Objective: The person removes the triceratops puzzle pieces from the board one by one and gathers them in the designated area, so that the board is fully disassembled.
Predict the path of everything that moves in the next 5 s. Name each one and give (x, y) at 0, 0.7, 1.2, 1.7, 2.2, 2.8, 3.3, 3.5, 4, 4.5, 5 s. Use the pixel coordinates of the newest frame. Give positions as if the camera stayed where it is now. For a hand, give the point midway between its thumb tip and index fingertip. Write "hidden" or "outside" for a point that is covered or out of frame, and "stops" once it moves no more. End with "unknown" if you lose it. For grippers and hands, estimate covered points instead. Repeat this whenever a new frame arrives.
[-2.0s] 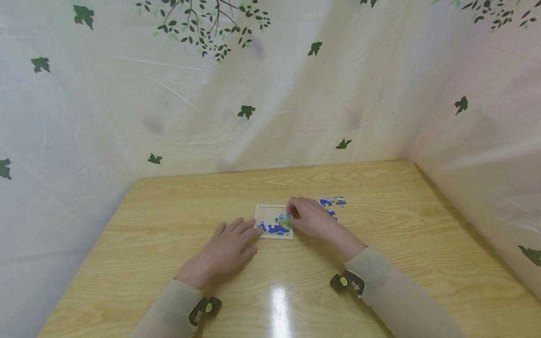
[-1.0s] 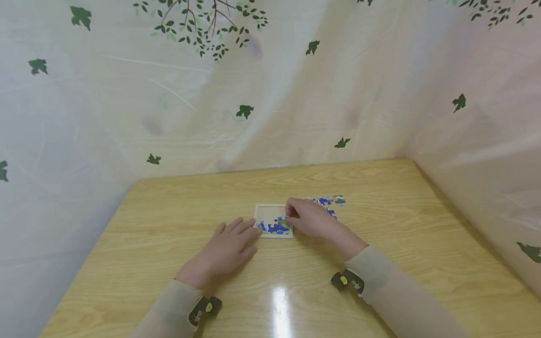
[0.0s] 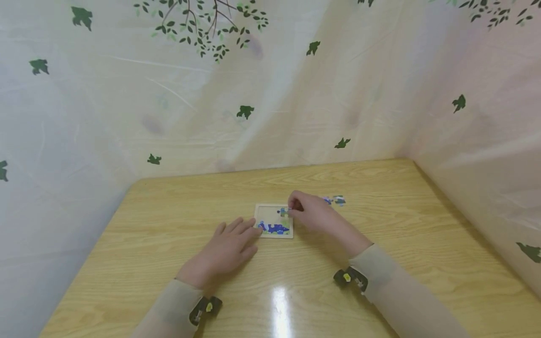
light blue and green puzzle piece: (284, 212) (295, 199) (312, 197) (322, 200) (332, 199) (340, 202) (343, 207) (345, 210) stops
right hand: (290, 212) (302, 199) (318, 197) (328, 198) (336, 197) (345, 202) (349, 207) (350, 208) stops

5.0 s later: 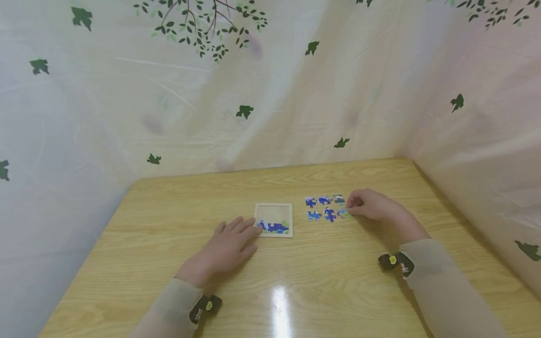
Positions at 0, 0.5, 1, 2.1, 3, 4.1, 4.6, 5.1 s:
right hand: (349, 210) (349, 210) (348, 202) (276, 210) (264, 222) stops

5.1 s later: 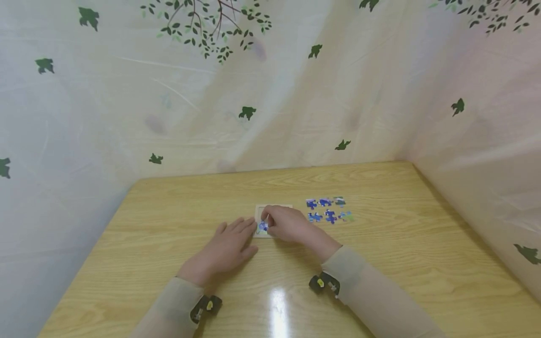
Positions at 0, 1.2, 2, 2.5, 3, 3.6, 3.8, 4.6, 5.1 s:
blue and green corner puzzle piece: (263, 227) (263, 227) (262, 224) (268, 213) (286, 210) (308, 217) (314, 222) (317, 230) (317, 232)
right hand: (266, 226) (266, 224) (265, 219) (271, 209) (288, 205) (311, 211) (317, 215) (321, 225) (320, 227)

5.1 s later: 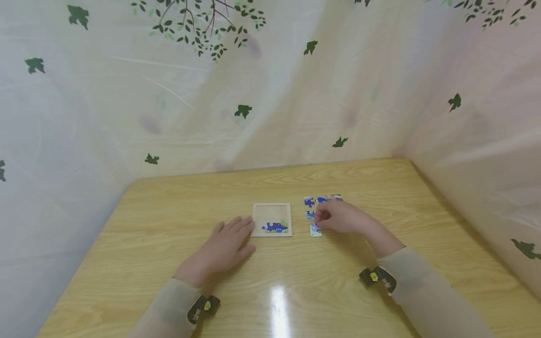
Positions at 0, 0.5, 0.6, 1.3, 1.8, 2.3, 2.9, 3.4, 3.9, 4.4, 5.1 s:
right hand: (317, 225) (318, 225) (317, 225) (317, 225) (317, 224) (315, 216) (290, 209) (273, 214) (271, 221) (272, 224) (272, 227)

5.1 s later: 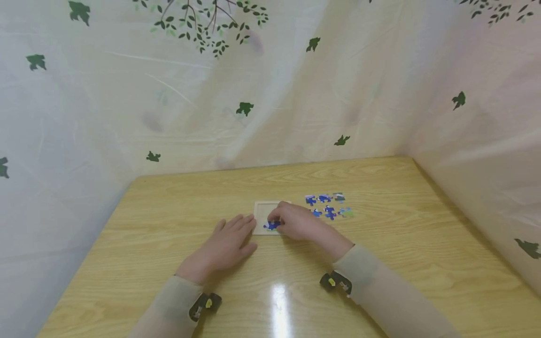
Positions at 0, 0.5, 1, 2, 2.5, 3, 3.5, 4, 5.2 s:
dark blue edge puzzle piece: (272, 225) (272, 226) (272, 227) (272, 227) (272, 227) (272, 226) (270, 228) (271, 221) (281, 210)
right hand: (273, 225) (274, 226) (274, 226) (274, 226) (274, 227) (275, 227) (272, 226) (272, 216) (285, 205)

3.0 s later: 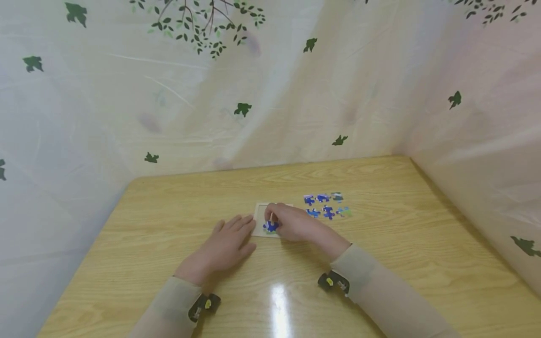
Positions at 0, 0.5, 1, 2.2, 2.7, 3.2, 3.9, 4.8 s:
dark blue edge puzzle piece: (270, 226) (269, 228) (269, 221) (280, 210) (297, 208) (321, 210) (330, 219) (333, 228)
right hand: (273, 227) (271, 226) (270, 216) (284, 205) (301, 203) (324, 205) (332, 214) (335, 222)

